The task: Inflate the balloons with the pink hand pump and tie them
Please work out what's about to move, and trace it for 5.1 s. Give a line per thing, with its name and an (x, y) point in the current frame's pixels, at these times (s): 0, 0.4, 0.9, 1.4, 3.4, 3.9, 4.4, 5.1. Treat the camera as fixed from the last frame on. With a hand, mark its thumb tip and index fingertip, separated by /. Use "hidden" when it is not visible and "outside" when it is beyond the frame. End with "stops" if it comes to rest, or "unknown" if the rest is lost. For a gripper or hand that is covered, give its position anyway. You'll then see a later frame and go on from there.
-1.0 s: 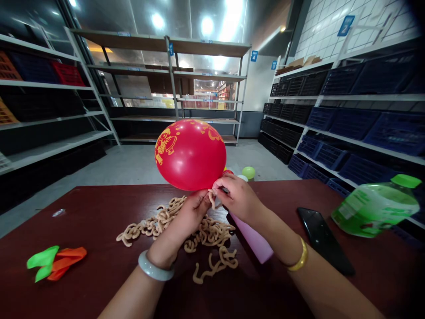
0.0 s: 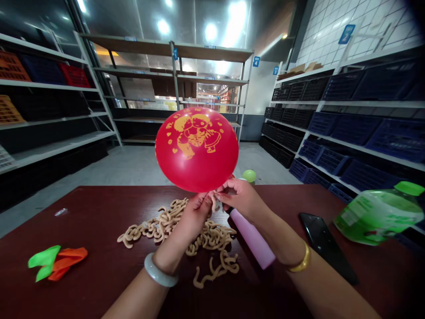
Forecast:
red balloon with gold print: (197, 150) (200, 145) (211, 148) (201, 167) hidden (200, 176) stops
orange balloon: (68, 261) (68, 261) (68, 261) (68, 261) (68, 261) (110, 224) (147, 192) (215, 192)
left hand: (215, 194)/(214, 207) (212, 191)/(212, 202) (213, 191)/(212, 202) (226, 202)/(216, 211) unknown
right hand: (213, 195)/(217, 194) (216, 187)/(216, 186) (215, 186)/(217, 189) (231, 172)/(230, 170) (109, 216)/(103, 220) unknown

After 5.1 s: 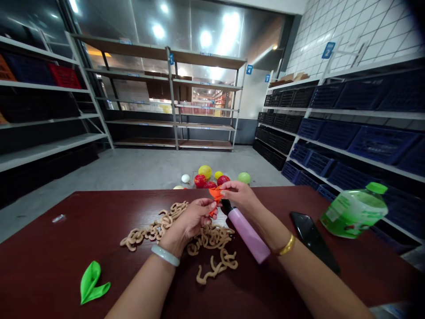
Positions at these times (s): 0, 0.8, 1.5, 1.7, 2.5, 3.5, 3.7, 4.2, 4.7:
orange balloon: (215, 195) (229, 194) (180, 187) (177, 186) (185, 187) (188, 184) (185, 184) (184, 187) (116, 184)
pink hand pump: (246, 231) (246, 231) (249, 229) (238, 222) (233, 228) (234, 224) (233, 224) (230, 226) (219, 213)
left hand: (219, 204)/(218, 205) (233, 216)/(232, 219) (177, 184)/(180, 182) (174, 184)/(177, 182) (190, 184)/(193, 183) (198, 185)/(199, 185) (199, 185)/(200, 185) (195, 184)/(195, 187) (140, 180)/(144, 183)
right hand: (219, 193)/(219, 188) (238, 182)/(237, 183) (232, 222)/(238, 218) (222, 217)/(224, 213) (216, 224)/(218, 219) (217, 221)/(216, 212) (216, 220)/(213, 212) (213, 221)/(212, 212) (218, 222)/(212, 202)

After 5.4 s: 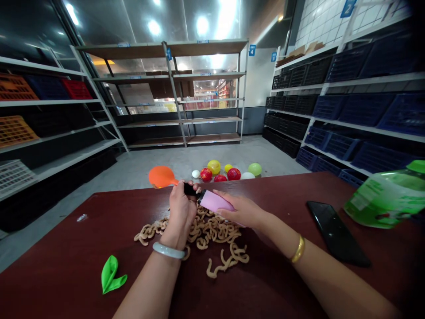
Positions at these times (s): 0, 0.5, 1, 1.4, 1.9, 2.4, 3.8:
orange balloon: (161, 176) (137, 175) (158, 167) (147, 176) (137, 180) (134, 185) (156, 187)
pink hand pump: (218, 203) (230, 204) (221, 210) (223, 209) (224, 202) (223, 200) (228, 196)
left hand: (187, 179)/(184, 182) (167, 179)/(165, 180) (183, 176)/(185, 174) (172, 173)/(169, 179) (170, 175)/(169, 181) (169, 177)/(165, 183) (192, 179)/(192, 185)
right hand: (217, 213)/(214, 190) (230, 211)/(220, 192) (219, 210)/(208, 195) (223, 209)/(212, 197) (226, 210)/(220, 191) (223, 213)/(227, 199) (233, 204)/(234, 192)

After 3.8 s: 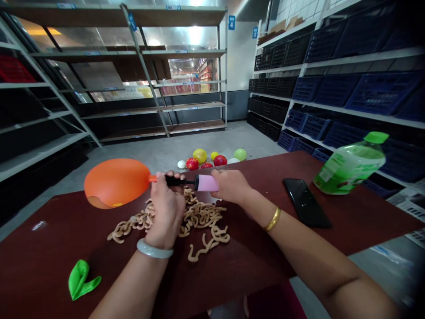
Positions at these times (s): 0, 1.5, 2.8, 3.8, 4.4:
orange balloon: (118, 183) (88, 195) (125, 181) (117, 189) (117, 185)
pink hand pump: (208, 183) (218, 177) (207, 188) (207, 186) (218, 181)
left hand: (164, 169)/(165, 176) (134, 171)/(136, 175) (176, 173)/(175, 180) (171, 172)/(170, 178) (163, 169)/(166, 177)
right hand: (213, 190)/(215, 179) (221, 185)/(221, 174) (211, 198)/(213, 186) (209, 193)/(213, 183) (221, 189)/(222, 178)

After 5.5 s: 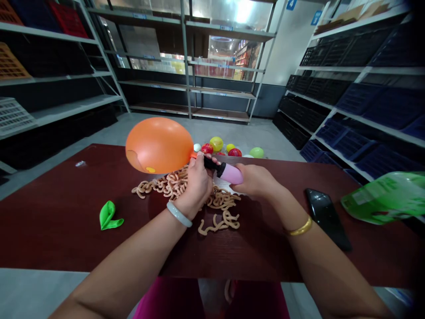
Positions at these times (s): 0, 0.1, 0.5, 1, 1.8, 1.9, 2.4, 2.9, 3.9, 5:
orange balloon: (159, 145) (153, 144) (118, 138) (154, 146) (163, 148) (159, 145) (118, 140) (145, 143) (143, 138) (143, 109)
pink hand pump: (231, 174) (231, 173) (246, 169) (231, 173) (231, 175) (231, 174) (247, 167) (231, 171) (232, 173) (230, 177)
left hand: (205, 149)/(205, 156) (200, 146)/(199, 153) (176, 137)/(174, 143) (202, 147)/(201, 154) (206, 151)/(204, 156) (206, 149)/(203, 156) (174, 137)/(173, 143) (198, 146)/(198, 152) (194, 143)/(193, 151) (192, 145)/(191, 150)
right hand: (231, 186)/(235, 176) (234, 186)/(235, 175) (248, 181)/(244, 170) (233, 185)/(236, 175) (233, 186)/(234, 175) (232, 186)/(233, 175) (248, 177)/(245, 166) (234, 182)/(236, 172) (233, 185)/(235, 174) (223, 187)/(230, 179)

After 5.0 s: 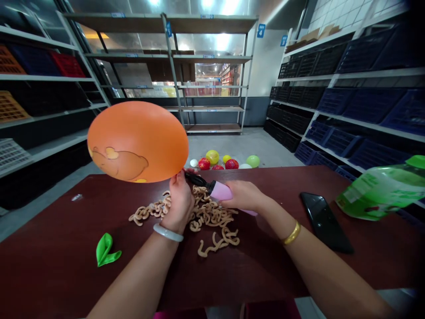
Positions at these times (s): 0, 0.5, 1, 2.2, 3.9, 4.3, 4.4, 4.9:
orange balloon: (137, 142) (127, 163) (190, 133) (191, 145) (197, 133) (173, 148) (183, 147) (204, 142)
pink hand pump: (224, 193) (242, 196) (249, 208) (244, 211) stops
beige curved balloon clip: hidden hidden hidden (223, 182) hidden (196, 174) (198, 174) (202, 195)
left hand: (185, 167)/(185, 171) (170, 164)/(172, 170) (183, 169)/(182, 176) (211, 175)/(209, 179) (206, 177)/(199, 180) (204, 174)/(197, 178) (205, 173)/(199, 178) (214, 178)/(211, 177)
right hand: (220, 203)/(226, 194) (227, 197)/(236, 188) (230, 200)/(244, 195) (222, 181)/(227, 180) (196, 179)/(194, 184) (205, 169)/(208, 175) (208, 170)/(212, 176) (206, 182)/(200, 186)

